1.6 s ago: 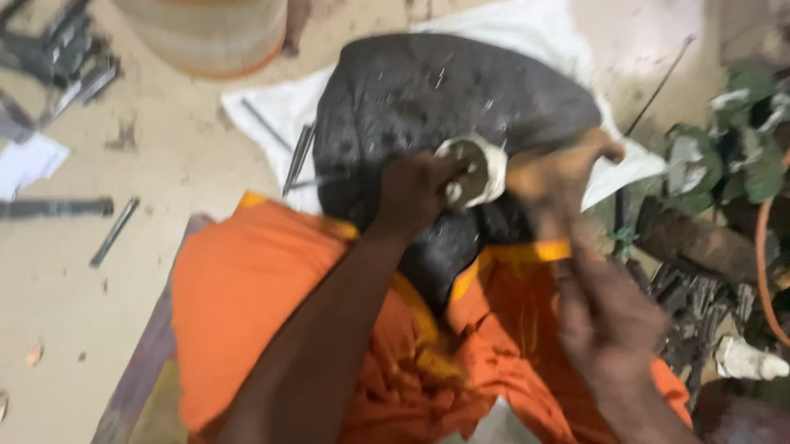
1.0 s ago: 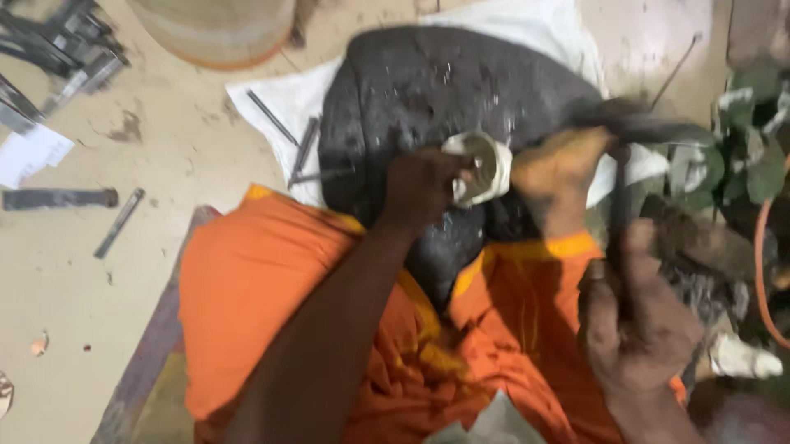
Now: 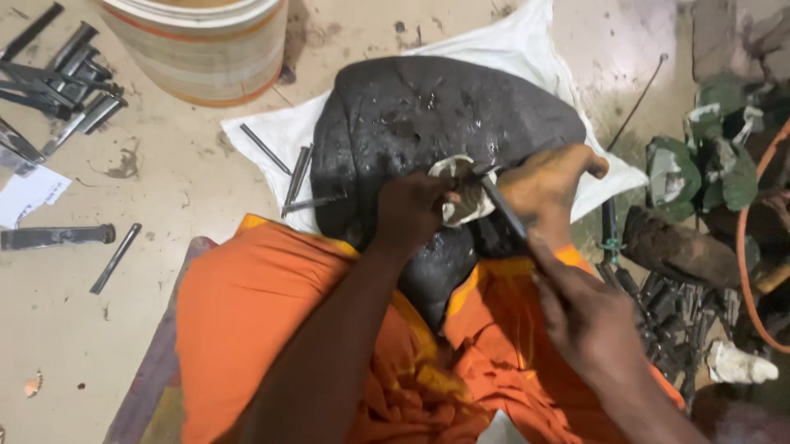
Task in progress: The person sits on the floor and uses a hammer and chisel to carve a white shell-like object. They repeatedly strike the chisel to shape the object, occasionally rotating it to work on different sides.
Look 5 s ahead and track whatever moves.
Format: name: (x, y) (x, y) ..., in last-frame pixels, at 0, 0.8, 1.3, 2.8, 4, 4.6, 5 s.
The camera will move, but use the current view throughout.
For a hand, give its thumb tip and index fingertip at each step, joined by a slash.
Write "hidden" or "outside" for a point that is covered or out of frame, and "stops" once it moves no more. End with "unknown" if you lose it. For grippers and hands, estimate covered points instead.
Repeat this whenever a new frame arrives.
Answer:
white conch shell: (464, 190) (464, 190) (464, 190) outside outside (496, 439) (466, 269)
dark-handled hammer: (509, 216) (520, 222) (525, 230) (508, 331) stops
thin metal chisel: (454, 184) (453, 186) (448, 181) (318, 173) stops
left hand: (451, 195)/(456, 187) (454, 193)/(454, 185) (441, 175)/(442, 171) outside/(628, 381) outside outside/(493, 386) (446, 303)/(454, 263)
right hand: (555, 286)/(560, 241) (551, 279)/(558, 230) (545, 296)/(553, 254) (572, 440)/(599, 349) outside/(599, 380) outside/(531, 355) (456, 288)/(456, 228)

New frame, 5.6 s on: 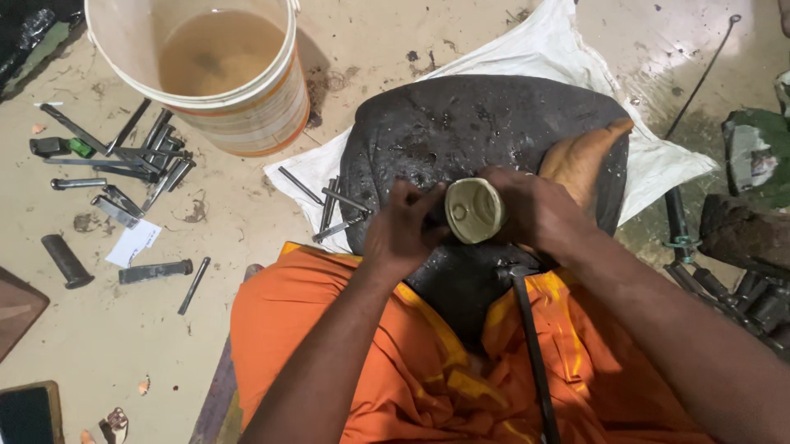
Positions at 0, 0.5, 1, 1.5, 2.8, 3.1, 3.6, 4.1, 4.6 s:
dark-handled hammer: (530, 333) (530, 333) (530, 333) (517, 311) (576, 246) (600, 259) (584, 240) (512, 231) (562, 245)
thin metal chisel: (347, 201) (347, 201) (347, 201) hidden (463, 197) stops
left hand: (448, 234)/(439, 186) (485, 246)/(460, 170) (428, 228)/(421, 165) (347, 183)/(313, 189) (466, 202)/(462, 195) (463, 201)/(471, 192) (472, 195)/(473, 188) (478, 198)/(480, 183) (480, 196)/(479, 188)
right hand: (487, 234)/(482, 189) (497, 206)/(496, 160) (480, 226)/(490, 146) (500, 342)/(526, 311) (565, 290)/(570, 241) (583, 290)/(593, 238) (593, 275)/(607, 222) (576, 274)/(572, 218) (596, 271)/(598, 222)

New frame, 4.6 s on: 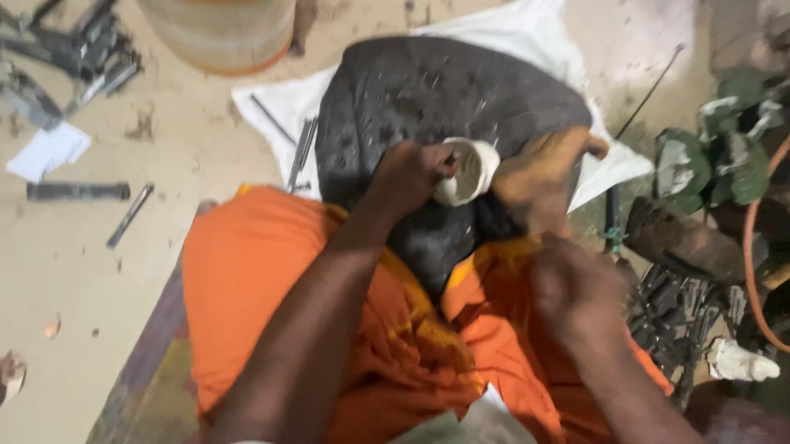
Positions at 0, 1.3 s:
dark-handled hammer: (549, 210) (571, 181)

